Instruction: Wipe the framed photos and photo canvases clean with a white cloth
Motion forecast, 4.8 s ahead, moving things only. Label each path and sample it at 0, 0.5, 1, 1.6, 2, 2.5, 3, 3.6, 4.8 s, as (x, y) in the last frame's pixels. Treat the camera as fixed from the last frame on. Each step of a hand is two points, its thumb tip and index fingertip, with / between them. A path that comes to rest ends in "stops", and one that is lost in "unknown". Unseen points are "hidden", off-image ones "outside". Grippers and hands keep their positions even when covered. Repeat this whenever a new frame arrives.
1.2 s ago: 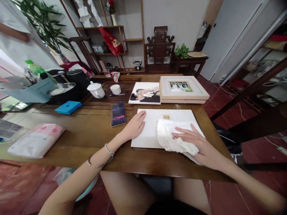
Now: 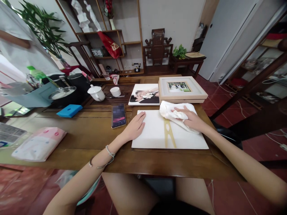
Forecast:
white cloth: (178, 116) (183, 143) (178, 115) (180, 131) (174, 113) (167, 145) (160, 131) (160, 112) (157, 129)
right hand: (183, 120)/(172, 111) (192, 156)/(179, 144) (180, 120)/(173, 113) (185, 138)/(177, 130) (174, 118)/(168, 112) (179, 153)/(164, 147) (166, 140)/(157, 136) (161, 121)/(155, 115) (161, 142)/(152, 131)

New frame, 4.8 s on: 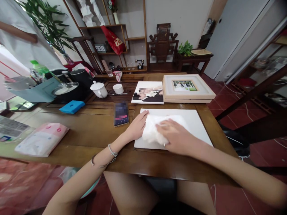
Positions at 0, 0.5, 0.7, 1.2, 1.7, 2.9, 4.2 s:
white cloth: (161, 130) (185, 119) (185, 143) (183, 115) (186, 130) (186, 119) (175, 124)
right hand: (165, 142)/(156, 131) (187, 127)/(178, 118) (195, 154)/(180, 143) (183, 117)/(178, 110) (187, 141)/(178, 127) (183, 129)/(175, 114) (177, 133)/(167, 120)

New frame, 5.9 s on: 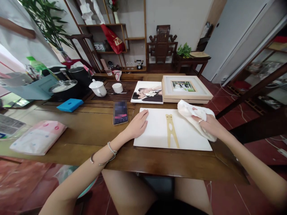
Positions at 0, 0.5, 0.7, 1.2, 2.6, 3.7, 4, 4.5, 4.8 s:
white cloth: (196, 118) (164, 117) (157, 144) (166, 113) (182, 115) (180, 132) (176, 112) (179, 119) (181, 118)
right hand: (192, 115)/(190, 110) (163, 131)/(157, 117) (160, 163)/(150, 141) (162, 116)/(158, 112) (181, 118)/(174, 108) (183, 144)/(172, 133) (173, 115)/(168, 108) (181, 129)/(174, 121) (185, 129)/(175, 121)

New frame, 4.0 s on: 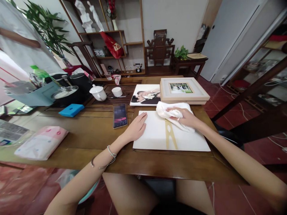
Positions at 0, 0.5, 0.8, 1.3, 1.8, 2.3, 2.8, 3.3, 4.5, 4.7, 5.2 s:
white cloth: (174, 114) (177, 121) (179, 120) (178, 120) (182, 138) (176, 116) (180, 134) (178, 126) (179, 131) (175, 117) (181, 137)
right hand: (171, 117)/(167, 111) (180, 131)/(172, 123) (184, 131)/(173, 123) (182, 127)/(173, 117) (193, 151)/(176, 137) (178, 123)/(172, 112) (189, 145)/(176, 132) (184, 138)/(174, 125) (191, 141)/(176, 130) (183, 125)/(171, 115) (192, 151)/(176, 140)

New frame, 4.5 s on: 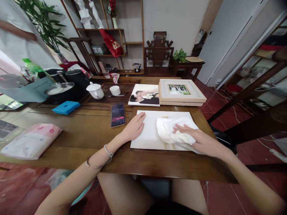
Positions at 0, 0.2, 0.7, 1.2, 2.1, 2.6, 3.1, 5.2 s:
white cloth: (176, 131) (172, 118) (178, 137) (173, 120) (181, 125) (181, 124) (159, 135) (160, 134)
right hand: (188, 141)/(174, 130) (180, 126)/(169, 115) (188, 151)/(173, 140) (182, 132)/(168, 121) (190, 140)/(175, 125) (178, 122)/(175, 120) (165, 146)/(151, 139) (165, 144)/(151, 139)

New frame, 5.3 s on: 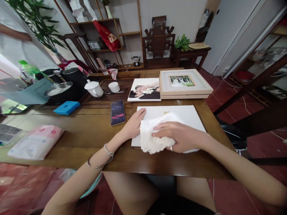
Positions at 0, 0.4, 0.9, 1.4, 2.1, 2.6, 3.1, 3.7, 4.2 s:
white cloth: (162, 128) (163, 116) (163, 112) (163, 144) (184, 132) (180, 116) (180, 109) (188, 119) (192, 137)

